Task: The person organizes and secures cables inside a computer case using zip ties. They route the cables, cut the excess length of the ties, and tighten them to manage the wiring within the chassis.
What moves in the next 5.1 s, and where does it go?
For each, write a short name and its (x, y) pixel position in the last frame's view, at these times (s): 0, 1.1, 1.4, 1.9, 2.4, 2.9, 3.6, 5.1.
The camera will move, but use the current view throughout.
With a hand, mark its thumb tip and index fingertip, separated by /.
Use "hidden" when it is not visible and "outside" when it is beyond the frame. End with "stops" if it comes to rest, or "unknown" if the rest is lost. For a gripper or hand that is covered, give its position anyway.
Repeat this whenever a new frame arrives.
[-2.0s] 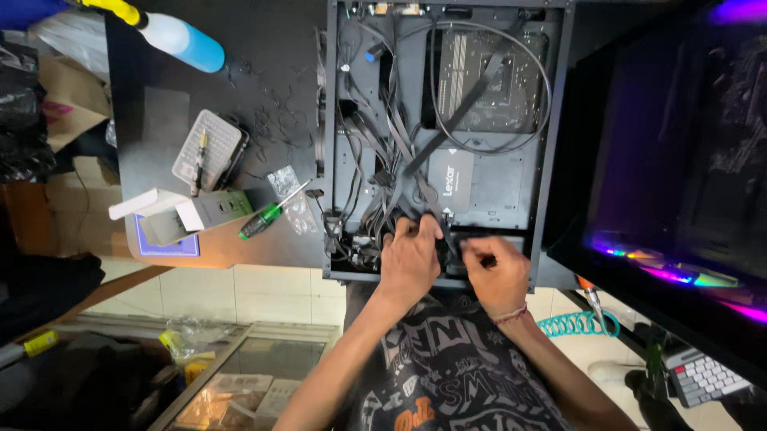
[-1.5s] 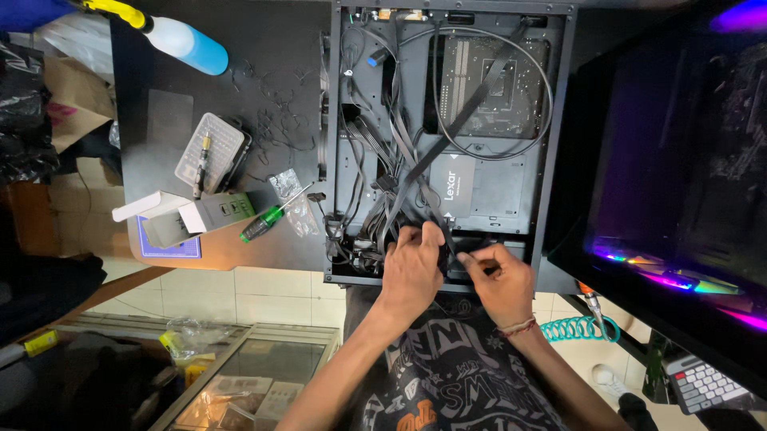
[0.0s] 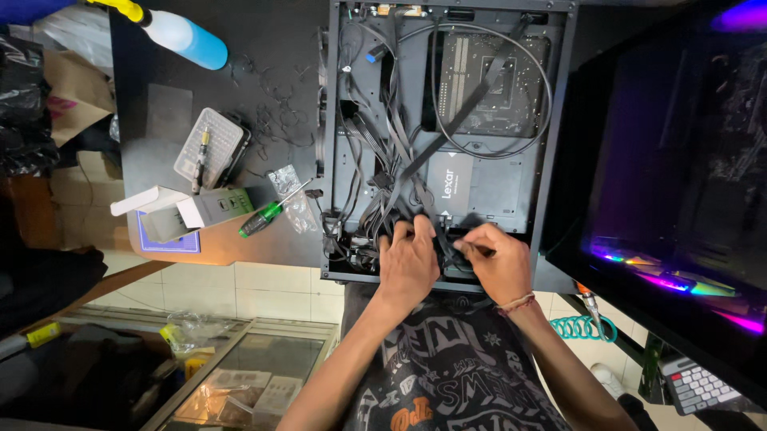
black twist tie: (452, 244) (449, 249) (452, 250) (441, 256) (439, 250) (436, 242) (432, 246) (466, 235)
left hand: (426, 247)/(428, 234) (418, 246)/(419, 206) (424, 241)/(424, 231) (431, 254)/(430, 247) (435, 249)/(425, 246) (432, 243)/(432, 235) (426, 250)/(423, 241) (449, 251)/(442, 236)
right hand: (457, 245)/(465, 242) (454, 251)/(461, 247) (460, 255)/(461, 246) (453, 254)/(446, 252) (447, 252)/(446, 246) (438, 249)/(445, 236) (442, 247)/(437, 247) (491, 230)/(494, 231)

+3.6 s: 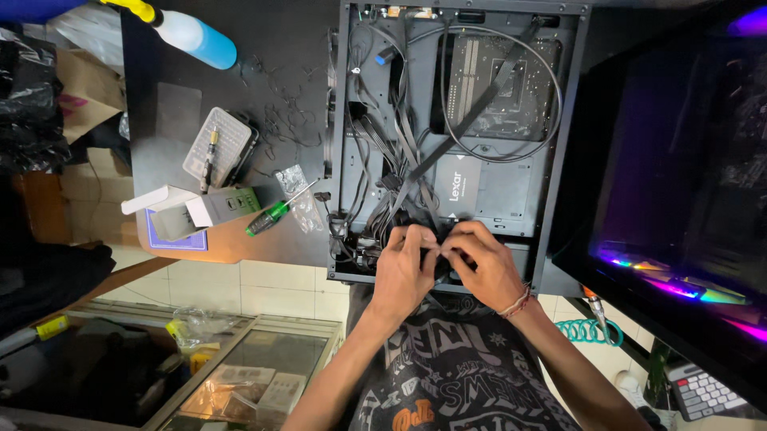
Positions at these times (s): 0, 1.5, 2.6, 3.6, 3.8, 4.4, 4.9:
bundle of flat black cables: (427, 227) (427, 228) (385, 216) stops
black twist tie: (439, 247) (473, 237) (294, 215) hidden hidden hidden hidden
black twist tie: hidden hidden hidden hidden hidden (301, 143) (265, 147)
left hand: (432, 251)/(430, 242) (455, 252)/(449, 237) (282, 217)/(277, 215) (285, 167)/(286, 161) (284, 165)/(281, 155) (271, 161)/(272, 157) (262, 149)/(262, 147)
right hand: (449, 248)/(444, 248) (499, 232)/(502, 233) (307, 216)/(306, 219) (305, 142)/(301, 145) (308, 143)/(310, 138) (302, 150)/(312, 148) (269, 145)/(271, 147)

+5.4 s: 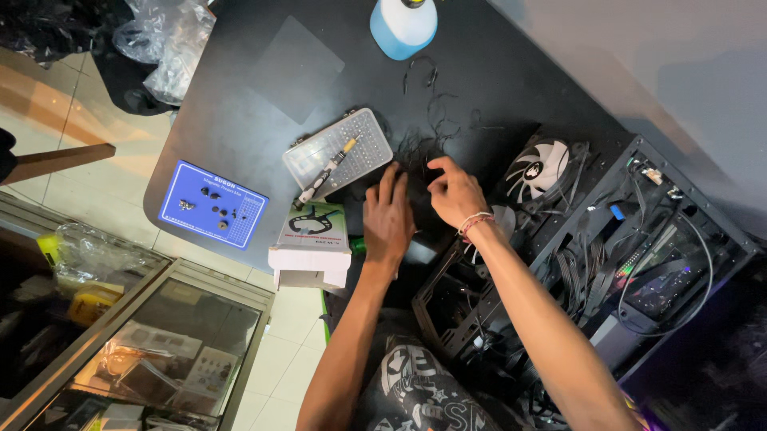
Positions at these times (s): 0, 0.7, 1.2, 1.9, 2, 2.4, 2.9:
black twist tie: hidden hidden (424, 178) (424, 180) (404, 178) (405, 173) (426, 176)
left hand: (404, 201)/(404, 176) (399, 196)/(399, 175) (416, 190)/(416, 169) (403, 194)/(415, 189) (406, 191)/(413, 188) (413, 189)/(405, 187) (406, 193)/(402, 190)
right hand: (436, 185)/(429, 168) (421, 188)/(424, 183) (423, 185)/(426, 179) (439, 169)/(439, 168) (435, 167)/(428, 171) (422, 183)/(411, 173) (446, 169)/(447, 171)

